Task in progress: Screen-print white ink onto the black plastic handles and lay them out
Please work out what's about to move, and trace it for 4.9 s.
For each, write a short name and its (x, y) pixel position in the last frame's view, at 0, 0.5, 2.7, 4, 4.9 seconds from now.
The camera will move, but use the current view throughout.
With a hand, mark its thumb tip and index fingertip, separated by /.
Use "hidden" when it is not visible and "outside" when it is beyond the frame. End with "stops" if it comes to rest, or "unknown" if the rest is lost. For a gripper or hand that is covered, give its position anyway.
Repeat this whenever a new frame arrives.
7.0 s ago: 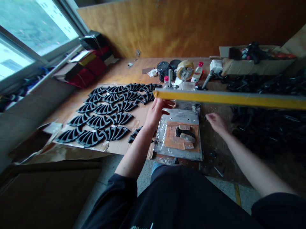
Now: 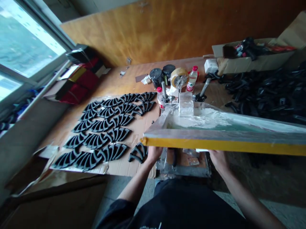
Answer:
aluminium screen-printing frame with yellow edge: (220, 127) (220, 127) (220, 127) (201, 146) (213, 109)
ink-covered squeegee: (186, 104) (186, 104) (186, 104) (186, 104) (186, 150)
white tissue: (203, 150) (173, 148) hidden hidden hidden
black plastic handle: (172, 155) (168, 160) hidden hidden hidden
left hand: (167, 141)/(165, 143) (170, 165)/(170, 164) (190, 155)/(190, 149) (162, 143)/(167, 140) (169, 150)/(166, 142)
right hand: (206, 143)/(204, 141) (175, 159)/(166, 156) (235, 122)/(233, 119) unknown

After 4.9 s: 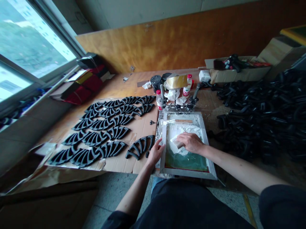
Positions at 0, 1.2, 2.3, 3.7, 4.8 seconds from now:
ink-covered squeegee: (179, 142) (178, 101) stops
black plastic handle: hidden (181, 142) (181, 142) (180, 146) (161, 147)
fan-shaped bunch of black handles: (141, 147) (141, 147) (137, 144) (142, 121) (142, 121)
left hand: (164, 145)/(163, 139) (152, 144)/(150, 140) (147, 148)/(144, 145) (157, 138)/(158, 137) unknown
right hand: (183, 144)/(179, 145) (185, 145)/(187, 144) (147, 147)/(147, 146) (186, 142)/(187, 143) (228, 135)/(222, 136)

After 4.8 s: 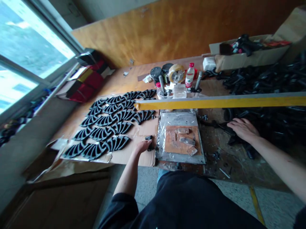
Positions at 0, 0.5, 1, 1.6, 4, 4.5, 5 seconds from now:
aluminium screen-printing frame with yellow edge: (215, 102) (215, 102) (187, 140) (199, 104) stops
ink-covered squeegee: (180, 92) (180, 92) (180, 92) (181, 144) (177, 93) stops
white tissue: hidden hidden hidden hidden (197, 98) (208, 93) (185, 130)
black plastic handle: (159, 141) (147, 142) stops
black plastic handle: (229, 129) (180, 137) hidden hidden hidden hidden (169, 150)
right hand: (234, 127)/(227, 128) (183, 137)/(176, 135) (213, 118)/(208, 115) (186, 141)/(183, 145) (201, 97)/(202, 101) (210, 94)/(208, 94) (192, 133)/(187, 130)

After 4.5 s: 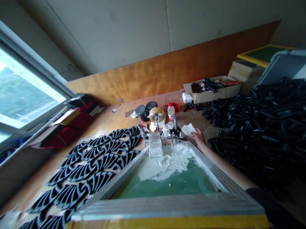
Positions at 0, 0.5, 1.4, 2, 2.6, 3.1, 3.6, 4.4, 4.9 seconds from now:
white tissue: (189, 130) (176, 179) (165, 205) (203, 188) (201, 180) (168, 185) (163, 208) (194, 196) (194, 139)
black plastic handle: (124, 212) (124, 212) (124, 212) (124, 212) (130, 216) (136, 220) outside (146, 224) hidden
black plastic handle: hidden (157, 218) (155, 218) (170, 209) hidden hidden hidden hidden hidden
right hand: (191, 132)/(190, 131) (177, 191)/(173, 185) (165, 226)/(155, 222) (199, 188)/(199, 180) (196, 188)/(198, 181) (163, 197)/(159, 191) (160, 226)/(147, 220) (184, 190)/(181, 185) (197, 141)/(196, 134)

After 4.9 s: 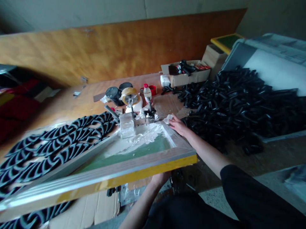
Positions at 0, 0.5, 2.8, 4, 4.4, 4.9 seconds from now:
aluminium screen-printing frame with yellow edge: (124, 156) (124, 156) (124, 156) (149, 168) stops
ink-covered squeegee: (127, 125) (127, 125) (127, 125) (127, 125) (136, 153) (137, 174)
left hand: (171, 162)/(172, 158) (176, 153)/(175, 149) (160, 154)/(162, 151) (101, 178)/(115, 169) (127, 172)/(126, 164) (126, 173)/(125, 165)
right hand: (169, 120)/(169, 114) (232, 140)/(231, 139) (198, 142)/(201, 137) (167, 139)/(166, 138) (137, 157)/(138, 156) (146, 170)/(141, 172)

